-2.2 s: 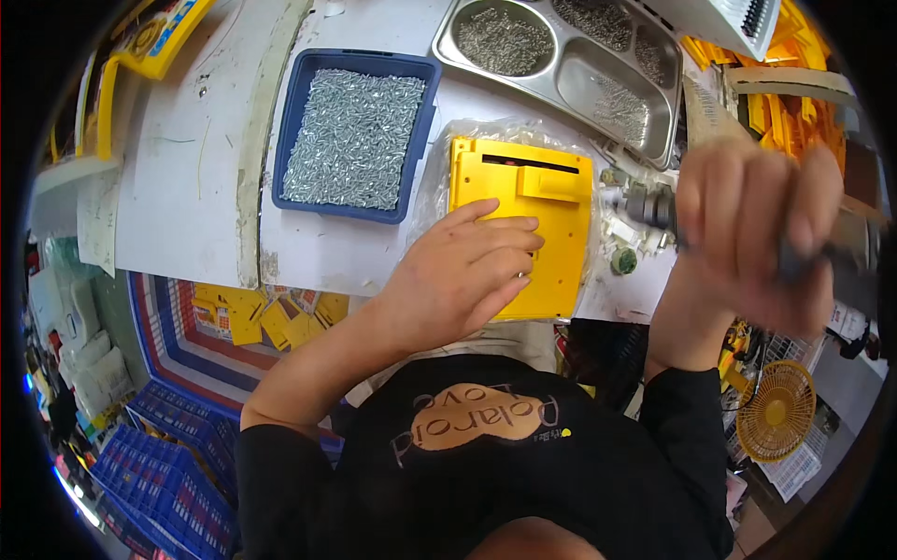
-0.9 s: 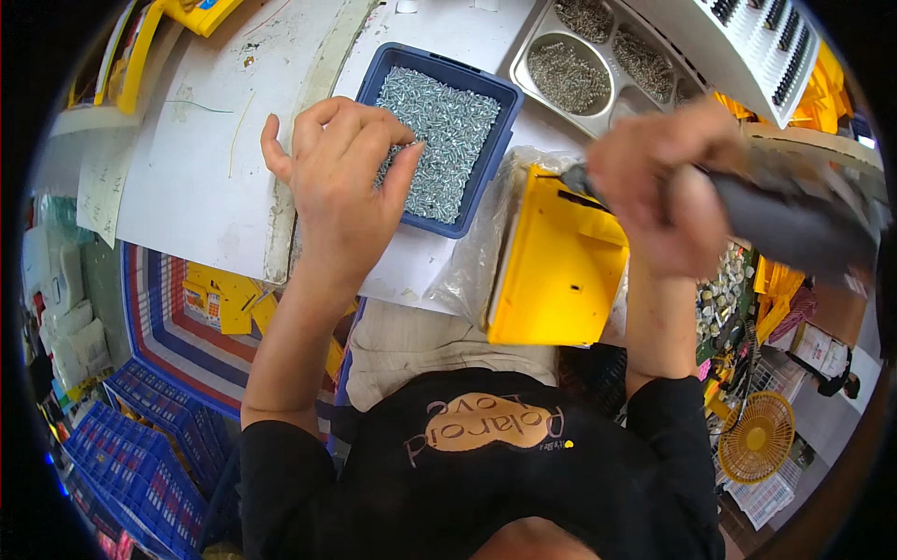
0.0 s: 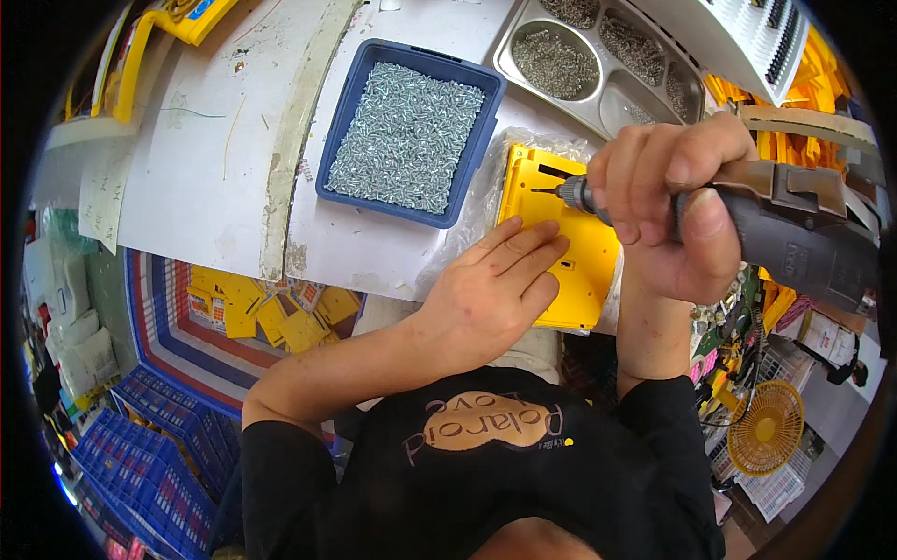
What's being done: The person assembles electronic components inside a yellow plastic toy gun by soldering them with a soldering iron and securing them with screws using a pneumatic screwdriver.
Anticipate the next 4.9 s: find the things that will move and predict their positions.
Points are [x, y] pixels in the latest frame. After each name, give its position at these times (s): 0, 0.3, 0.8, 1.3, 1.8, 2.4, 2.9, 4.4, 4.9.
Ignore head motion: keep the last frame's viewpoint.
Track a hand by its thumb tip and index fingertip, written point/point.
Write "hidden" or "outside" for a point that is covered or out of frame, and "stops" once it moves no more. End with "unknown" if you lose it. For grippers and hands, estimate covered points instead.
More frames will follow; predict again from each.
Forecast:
gray power screwdriver: [750, 228] [714, 195] [765, 345] [744, 359] [738, 388] [682, 333] [692, 381] [766, 346] [770, 347]
left hand: [534, 300]/[533, 286] [539, 298]/[537, 286] [514, 271]/[528, 265] [505, 280]/[513, 278] [499, 294]/[507, 293] [451, 285]/[433, 297] [485, 288]/[491, 282] [520, 292]/[543, 256] [519, 298]/[542, 265]
right hand: [714, 214]/[683, 173] [583, 170]/[600, 160] [759, 406]/[752, 334] [720, 415]/[716, 351] [717, 442]/[717, 378] [568, 328]/[589, 287] [656, 433]/[640, 354] [742, 312]/[733, 295] [740, 322]/[728, 311]

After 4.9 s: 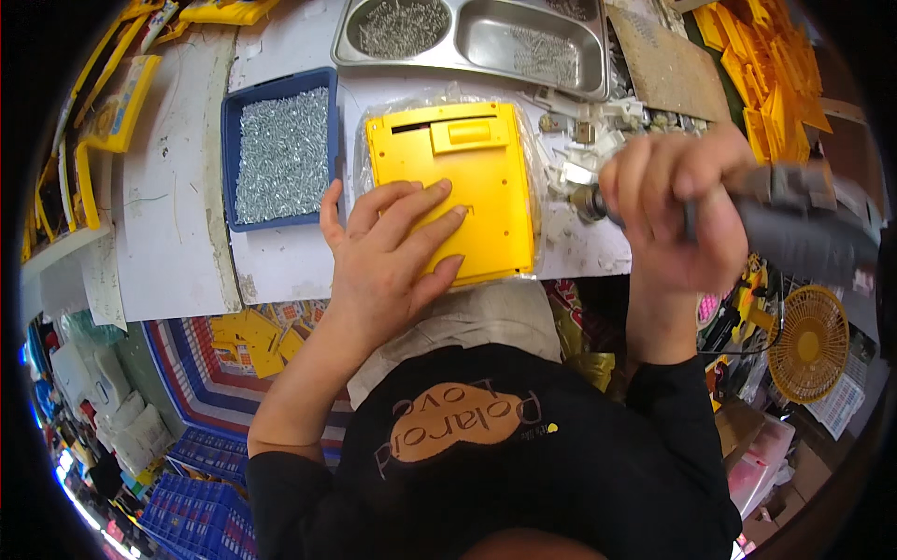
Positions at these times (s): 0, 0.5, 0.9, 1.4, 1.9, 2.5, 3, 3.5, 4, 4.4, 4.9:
closed yellow plastic toy case: [453, 193] [454, 187] [261, 401] hidden hidden hidden hidden hidden hidden hidden hidden
gray power screwdriver: [750, 228] [804, 300] [798, 227] [809, 178] [773, 130] hidden hidden hidden hidden hidden hidden
open yellow toy case with circuit board: hidden hidden hidden hidden hidden outside [470, 197] [451, 188] stops
left hand: [449, 261]/[458, 220] [428, 177]/[407, 130] [203, 361]/[195, 351] unknown
right hand: [684, 202]/[664, 194] [791, 304]/[769, 236] [760, 232]/[725, 171] [744, 194]/[705, 134] [706, 134]/[677, 96] [535, 225]/[497, 108] [574, 136]/[534, 132] [512, 153]/[521, 162] [551, 357]/[534, 348] [536, 235]/[528, 196] [516, 218]/[514, 192]

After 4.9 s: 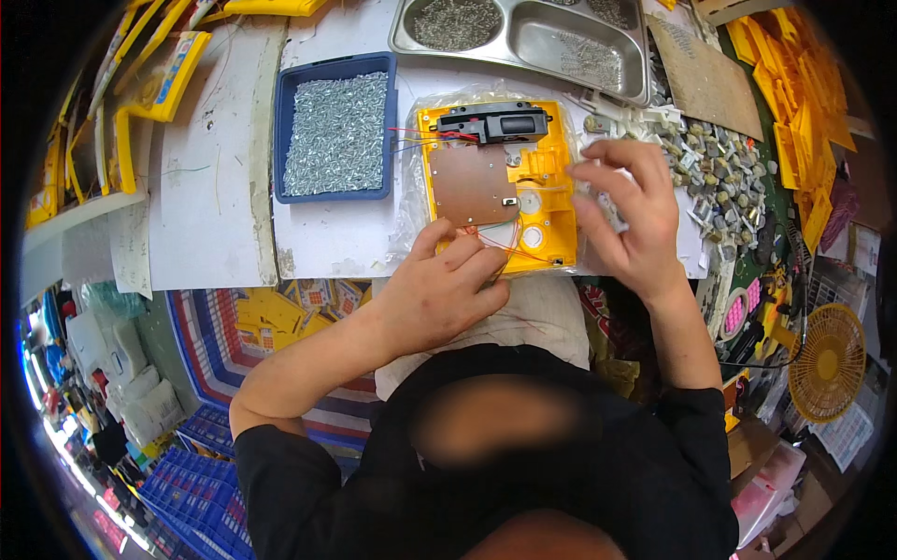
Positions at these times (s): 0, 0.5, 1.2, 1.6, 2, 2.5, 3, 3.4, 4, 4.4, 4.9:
small round black speaker: hidden hidden hidden hidden [551, 219] [531, 242] stops
white plastic plunger button: hidden hidden hidden hidden hidden hidden [634, 178] [661, 185] [671, 196] [630, 230] [575, 249]
left hand: [476, 301]/[502, 287] [444, 326]/[440, 320] [444, 286]/[444, 273] [439, 292]/[439, 280] [441, 275]/[441, 262] [444, 282]/[444, 269] [439, 251]/[437, 232] [555, 60]/[550, 51] [553, 53]/[555, 41] [522, 218]/[531, 210] [524, 246]/[533, 254]
right hand: [561, 212]/[562, 187] [468, 293]/[462, 272] unknown

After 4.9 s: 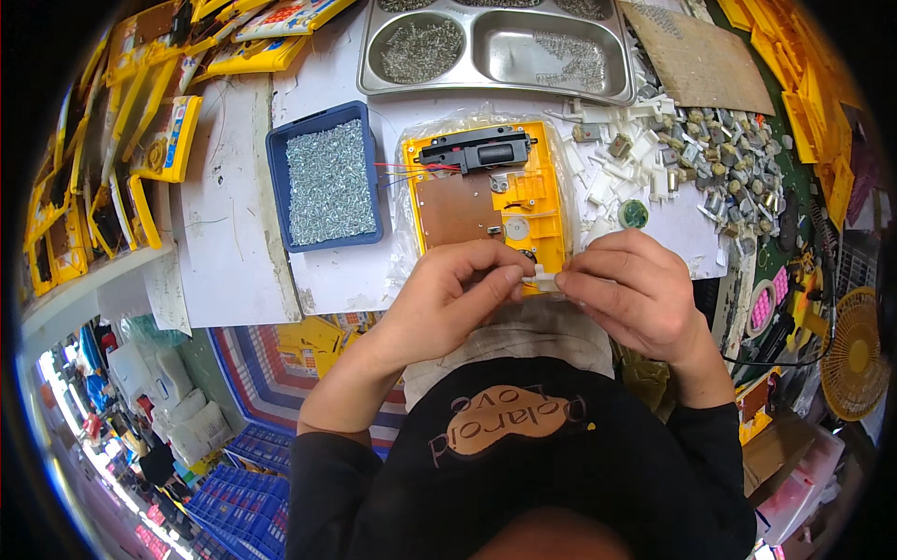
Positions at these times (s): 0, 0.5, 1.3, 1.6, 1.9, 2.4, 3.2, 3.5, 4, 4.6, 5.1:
white plastic plunger button: [549, 280] [613, 241] [541, 230] [533, 229] stops
small silver motor: hidden hidden hidden hidden [708, 212] [642, 219] [676, 222] [683, 217] [634, 214] [565, 262] [553, 265]
left hand: [513, 272]/[527, 277] [523, 221]/[523, 208] [499, 256]/[506, 242] [492, 266]/[500, 251] [491, 261]/[501, 250] [639, 233]/[644, 195] [624, 12]/[611, 4] outside [511, 285]/[523, 273] [537, 293]/[528, 263] [526, 288]/[518, 269]
right hand: [579, 299]/[567, 275] [617, 267]/[615, 228] [545, 243]/[536, 218] [619, 223]/[621, 201] [693, 205]/[711, 202] [652, 239]/[655, 206] [694, 238]/[689, 231] [701, 231]/[696, 229] [640, 226]/[631, 194] [566, 294]/[553, 237] [549, 286]/[551, 231]

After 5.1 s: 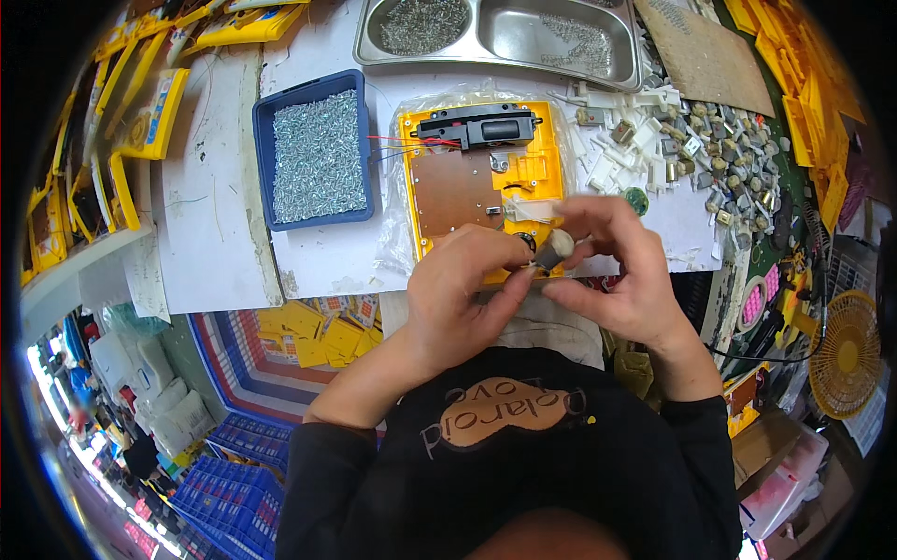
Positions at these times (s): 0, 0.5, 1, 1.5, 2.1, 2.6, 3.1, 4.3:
small silver motor: [554, 249] [530, 262] [535, 168] hidden hidden [519, 166] [531, 169] [531, 169]
left hand: [524, 273]/[518, 252] [505, 273]/[511, 256] [451, 205]/[450, 196] [448, 203]/[441, 195] [423, 182]/[417, 177] [495, 184]/[489, 167] [506, 184]/[494, 171] [503, 171]/[513, 158]
right hand: [549, 270]/[554, 213] [556, 280]/[547, 261] [546, 182]/[546, 156] [548, 170]/[548, 153] [429, 147]/[423, 135] [522, 177]/[529, 161] [760, 254]/[767, 244] [645, 261]/[652, 227]

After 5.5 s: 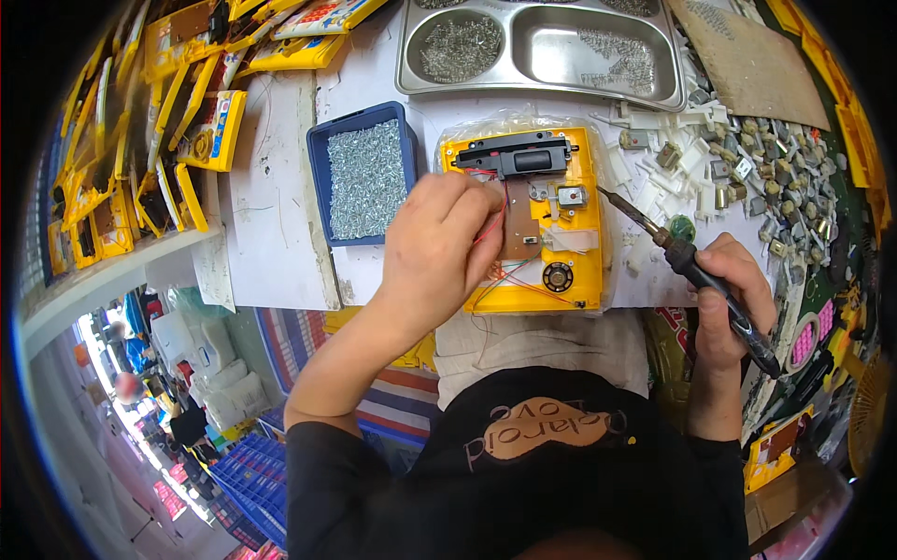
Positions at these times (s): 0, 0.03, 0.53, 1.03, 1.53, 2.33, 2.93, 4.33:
black-handled soldering iron: [698, 274] [697, 273] [693, 278] [691, 275] [619, 192] [673, 292] [670, 290] [681, 282]
left hand: [484, 221]/[486, 205] [488, 212]/[490, 198] [505, 214]/[504, 210] [548, 206]/[551, 197] [554, 211]/[558, 198] [551, 215]/[559, 206] [560, 216]/[556, 212] [543, 206]/[559, 190]
right hand: [698, 298]/[698, 253] [696, 298]/[698, 253] [689, 300]/[690, 259] [686, 294]/[690, 255] [599, 211]/[610, 162] [651, 296]/[675, 270] [649, 294]/[669, 270] [662, 284]/[686, 258]

